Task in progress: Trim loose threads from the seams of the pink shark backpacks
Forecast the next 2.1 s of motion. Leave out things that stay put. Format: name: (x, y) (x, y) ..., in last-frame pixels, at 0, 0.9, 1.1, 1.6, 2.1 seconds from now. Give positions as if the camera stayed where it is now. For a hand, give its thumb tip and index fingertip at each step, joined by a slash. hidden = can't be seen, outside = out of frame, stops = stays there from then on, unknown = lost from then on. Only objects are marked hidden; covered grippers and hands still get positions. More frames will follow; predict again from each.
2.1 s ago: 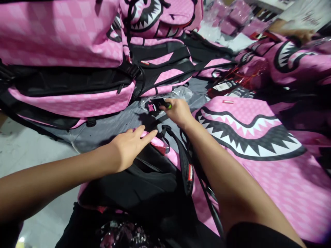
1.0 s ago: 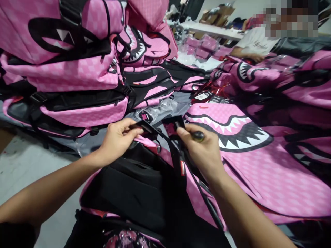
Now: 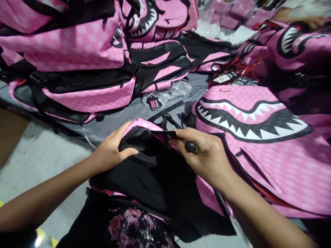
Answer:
green pen-shaped thread trimmer: (191, 147) (147, 161) (147, 162) (142, 156) (199, 159)
pink shark backpack: (155, 176) (149, 176) (146, 176) (145, 175) (150, 177)
left hand: (135, 147)/(131, 122) (130, 158)/(128, 125) (129, 158)/(126, 125) (129, 155)/(125, 123) (126, 148)/(121, 124)
right hand: (177, 138)/(169, 138) (154, 159)/(149, 163) (148, 154)/(143, 152) (144, 152)/(135, 149) (167, 160)/(161, 162)

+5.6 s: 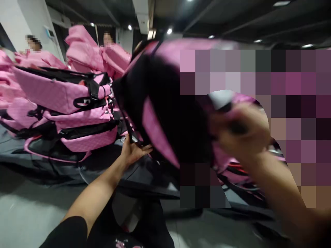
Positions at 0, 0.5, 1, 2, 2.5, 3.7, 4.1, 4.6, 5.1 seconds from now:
green pen-shaped thread trimmer: hidden (168, 201) (163, 200) (156, 200) (149, 187) (162, 176) (164, 173) (165, 175) (163, 176)
pink shark backpack: (173, 110) (103, 207) (139, 204) (128, 178) (134, 168) (135, 161) (133, 157) (134, 155) (133, 154)

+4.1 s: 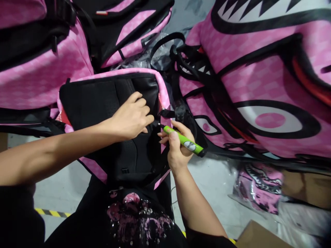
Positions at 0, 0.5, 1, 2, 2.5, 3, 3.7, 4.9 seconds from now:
green pen-shaped thread trimmer: (183, 141) (184, 141) (179, 143) (179, 139) (178, 143) (179, 151) (170, 158) (171, 131)
pink shark backpack: (116, 127) (116, 126) (115, 123) (116, 120) (117, 124) (121, 138) (143, 160) (148, 147)
left hand: (146, 130)/(144, 120) (149, 136)/(149, 132) (150, 134)/(148, 134) (147, 133)/(147, 135) (148, 133)/(146, 134) (142, 125)/(139, 112) (139, 114)/(158, 83) (148, 115)/(161, 88)
right hand: (171, 131)/(169, 126) (166, 132)/(164, 134) (160, 136)/(161, 134) (160, 134)/(161, 135) (160, 136)/(161, 135) (163, 140)/(164, 132) (152, 144)/(146, 135) (160, 132)/(154, 130)

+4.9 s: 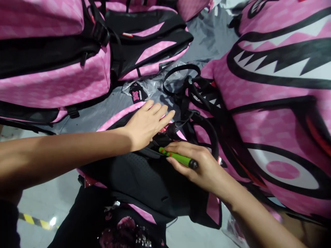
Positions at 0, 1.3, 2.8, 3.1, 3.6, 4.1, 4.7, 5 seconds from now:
green pen-shaped thread trimmer: (178, 158) (165, 154) (155, 152) (150, 147) (141, 145) (139, 143) (139, 142) (141, 144)
pink shark backpack: (150, 169) (140, 164) (145, 173) (143, 172) (140, 168) (137, 168) stops
left hand: (155, 134)/(173, 112) (157, 130)/(174, 113) (125, 125)/(152, 101) (123, 121)/(152, 99) stops
right hand: (166, 157)/(161, 153) (157, 154)/(152, 146) (148, 150)/(146, 145) (142, 145)/(139, 140) (132, 141)/(130, 134) stops

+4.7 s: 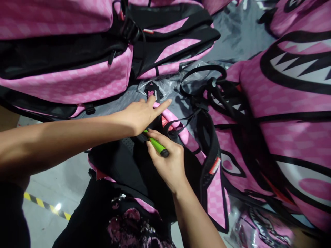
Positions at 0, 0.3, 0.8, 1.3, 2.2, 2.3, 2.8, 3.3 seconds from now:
green pen-shaped thread trimmer: (157, 144) (159, 146) (155, 145) (174, 83) (194, 133) (181, 137) (150, 136) (141, 137)
black and pink tag: (151, 92) (151, 92) (151, 92) (151, 92) (165, 125) (160, 130) hidden hidden
left hand: (141, 120)/(170, 100) (141, 119)/(169, 101) (140, 117)/(168, 101) (134, 121)/(162, 103) (132, 115)/(160, 95) (131, 117)/(158, 94) (133, 129)/(130, 101) (126, 136)/(123, 110)
right hand: (150, 141)/(145, 134) (150, 141)/(147, 134) (147, 140)/(145, 135) (166, 82)/(173, 88) (179, 118)/(178, 120) (171, 132)/(164, 131) (157, 139)/(148, 136) (146, 133)/(141, 133)

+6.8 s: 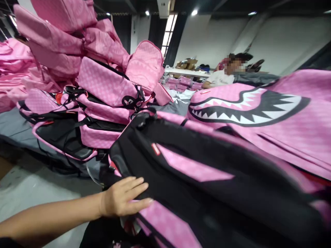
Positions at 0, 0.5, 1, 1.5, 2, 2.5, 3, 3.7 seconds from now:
green pen-shaped thread trimmer: hidden hidden (196, 194) (177, 207) (169, 201) (160, 196) (194, 186) (177, 200)
pink shark backpack: (212, 183) (180, 175) (141, 193) (145, 185) (147, 173) (143, 181) (146, 184) (136, 184)
left hand: (139, 200)/(149, 199) (134, 221)/(143, 210) (154, 193)/(156, 172) (147, 151)/(148, 146) (220, 247)/(209, 220) (167, 170)/(167, 164) (161, 169)/(155, 160) (144, 163)/(137, 152)

